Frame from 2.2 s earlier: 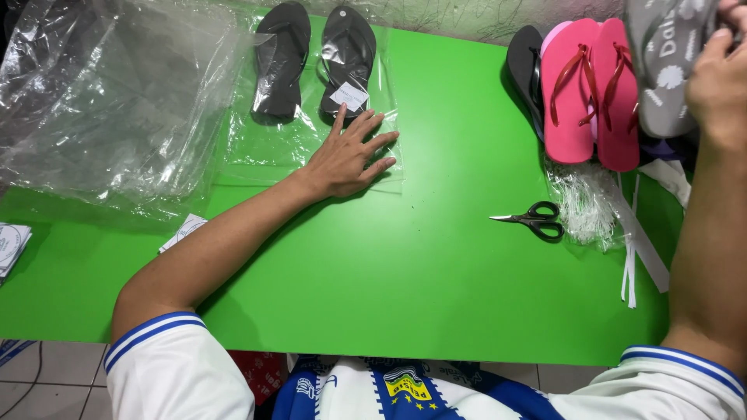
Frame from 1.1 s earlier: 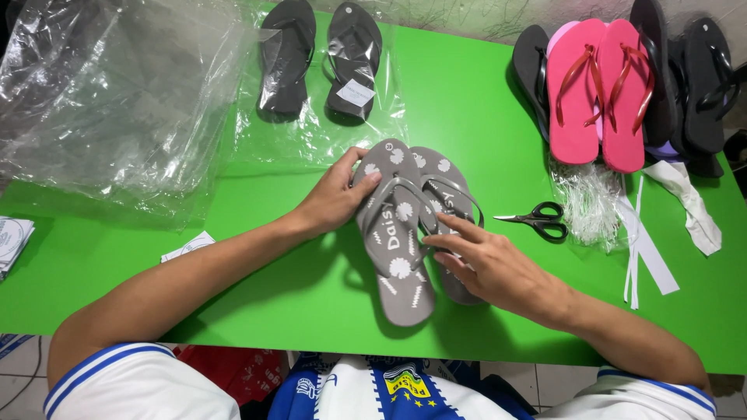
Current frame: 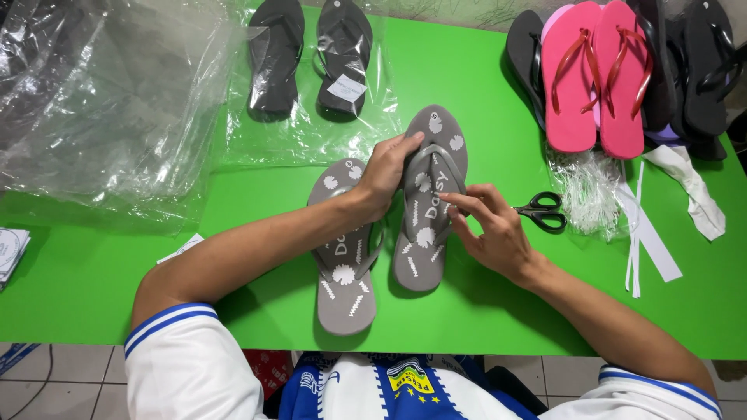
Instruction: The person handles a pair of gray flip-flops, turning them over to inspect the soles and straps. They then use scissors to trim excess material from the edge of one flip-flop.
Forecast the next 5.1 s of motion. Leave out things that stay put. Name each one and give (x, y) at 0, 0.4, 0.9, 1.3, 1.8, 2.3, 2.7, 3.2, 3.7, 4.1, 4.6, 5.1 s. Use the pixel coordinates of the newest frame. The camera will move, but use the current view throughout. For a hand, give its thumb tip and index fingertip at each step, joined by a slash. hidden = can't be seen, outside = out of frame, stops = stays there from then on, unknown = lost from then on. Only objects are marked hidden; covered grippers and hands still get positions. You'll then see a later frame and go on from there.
gray Daisy flip-flop: (430, 198) (431, 193) (427, 166) (425, 160) (424, 154) (430, 132) (430, 138) (429, 146) (436, 156) (442, 165) (438, 178) (442, 184)
left hand: (421, 138)/(436, 150) (420, 144)/(431, 150) (406, 137)/(425, 148) (401, 129)/(415, 144) (398, 127)/(412, 140) (435, 167)/(422, 144) (434, 168)/(425, 144) (422, 146)/(427, 153) (432, 161)/(439, 155) (436, 175)/(441, 168) (433, 185)/(444, 169) (443, 169)/(440, 164)
right hand: (457, 208)/(447, 192) (461, 183)/(446, 157) (412, 260)/(407, 187) (413, 244)/(414, 191) (412, 247)/(404, 214) (428, 235)/(421, 240) (458, 182)/(448, 161) (452, 208)/(443, 185) (452, 217)/(438, 155) (480, 181)/(500, 115) (477, 187)/(466, 134) (486, 158)/(494, 114)

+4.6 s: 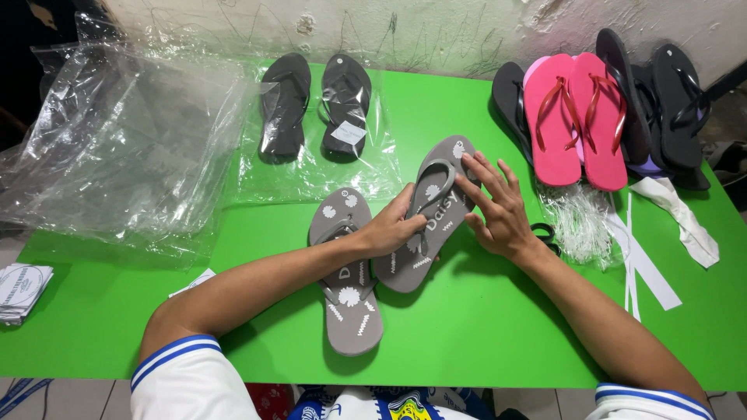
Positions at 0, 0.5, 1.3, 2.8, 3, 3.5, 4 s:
gray Daisy flip-flop: (428, 215) (433, 220) (443, 225) (447, 226) (444, 231) (446, 222) (430, 206)
left hand: (424, 221)/(433, 206) (433, 206)/(431, 201) (446, 217)/(443, 202) (450, 239)/(424, 166) (436, 211)/(413, 154) (446, 217)/(397, 151) (423, 191)/(422, 191)
right hand: (465, 222)/(453, 174) (473, 195)/(479, 155) (472, 205)/(478, 165) (456, 218)/(468, 181) (452, 224)/(460, 186) (454, 217)/(464, 182) (425, 238)/(465, 172)

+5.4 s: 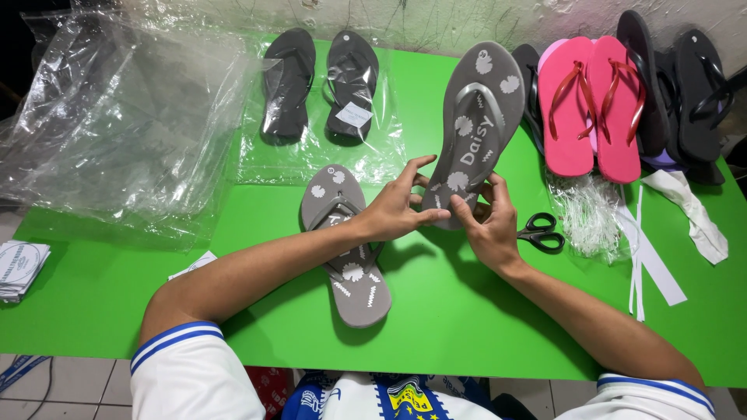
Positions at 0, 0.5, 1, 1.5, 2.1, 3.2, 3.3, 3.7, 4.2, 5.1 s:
gray Daisy flip-flop: (473, 138) (461, 159) (474, 173) (475, 180) (476, 181) (461, 186) (462, 186) (471, 182) (468, 185) (472, 191)
left hand: (451, 212)/(435, 161) (453, 206)/(445, 185) (456, 220)/(458, 192) (453, 218)/(454, 192) (453, 226)/(456, 193) (448, 200)/(451, 189) (450, 203)/(451, 189) (444, 206)/(448, 180) (437, 227)/(454, 184) (426, 237)/(467, 178)
right hand: (454, 200)/(472, 171) (433, 239)/(460, 178) (486, 211)/(474, 176) (488, 203)/(473, 188) (526, 183)/(540, 138) (521, 182)/(532, 146) (529, 177)/(533, 148) (517, 169)/(516, 151) (503, 168)/(534, 131) (512, 166)/(532, 133)

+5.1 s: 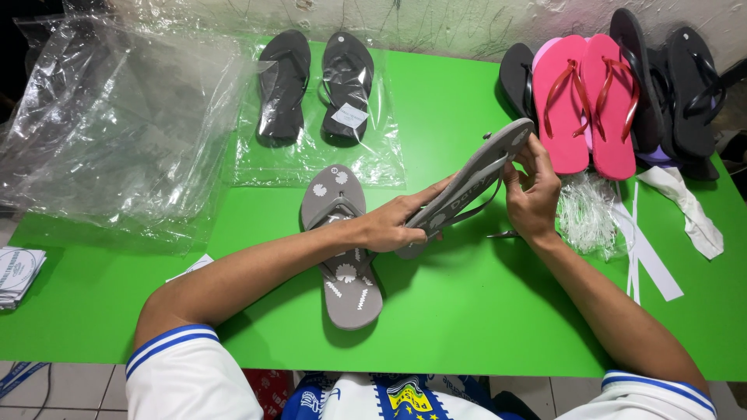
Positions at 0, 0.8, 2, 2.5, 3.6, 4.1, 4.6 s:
gray Daisy flip-flop: (467, 189) (458, 196) (452, 201) (451, 195) (434, 164) (435, 173) (433, 167)
left hand: (423, 236)/(461, 176) (441, 234)/(465, 176) (444, 224)/(450, 216) (450, 227)/(457, 179) (439, 185)/(432, 153) (438, 180)/(438, 159) (435, 177)/(436, 159)
right hand: (507, 163)/(525, 130) (500, 165)/(502, 143) (428, 245)/(429, 199) (421, 267)/(432, 193) (433, 260)/(422, 264) (434, 261)/(426, 268) (433, 247)/(419, 252)

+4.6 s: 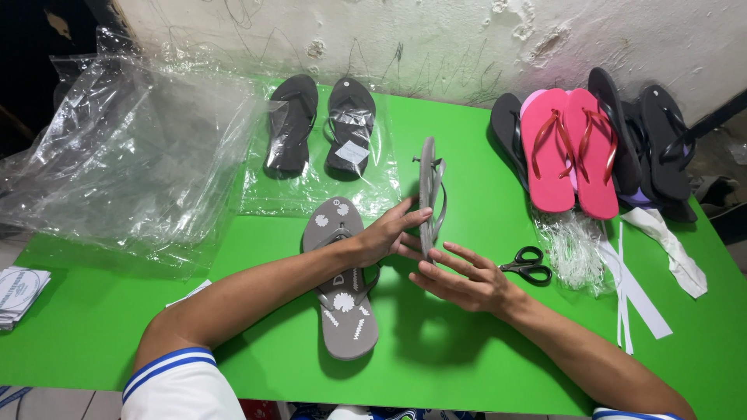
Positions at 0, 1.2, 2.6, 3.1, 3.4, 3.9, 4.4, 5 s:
gray Daisy flip-flop: (430, 201) (444, 198) (476, 186) (470, 167) (476, 180) (475, 220) (467, 208) (454, 219)
left hand: (431, 210)/(433, 194) (433, 218)/(435, 199) (435, 242)/(439, 196) (428, 214)/(437, 203) (426, 211)/(446, 208) (429, 257)/(441, 251) (432, 264)/(444, 234) (424, 214)/(451, 215)
right hand: (429, 276)/(416, 281) (442, 264)/(450, 263) (447, 236)/(440, 225) (453, 237)/(483, 192) (455, 233)/(464, 209) (426, 268)/(421, 235) (445, 251)/(477, 186) (442, 247)/(421, 220)

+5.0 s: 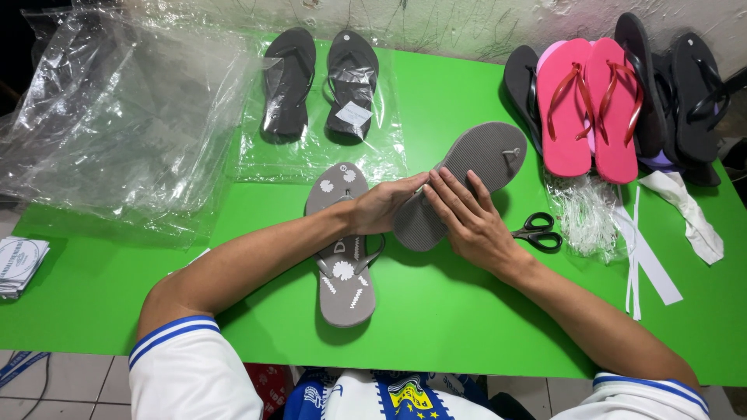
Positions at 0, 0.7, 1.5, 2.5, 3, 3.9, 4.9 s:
gray Daisy flip-flop: (460, 184) (455, 180) (446, 158) (456, 190) (454, 186) (451, 204) (455, 174)
left hand: (428, 180)/(457, 180) (428, 171)/(438, 183) (431, 184)/(440, 164) (444, 219)/(461, 186) (440, 217)/(454, 187) (440, 229)/(457, 205) (441, 209)/(451, 176)
right hand: (447, 215)/(424, 186) (408, 251)/(405, 206) (430, 245)/(421, 195) (437, 237)/(430, 184) (481, 186)/(502, 148) (478, 188)/(508, 134) (455, 226)/(450, 217)

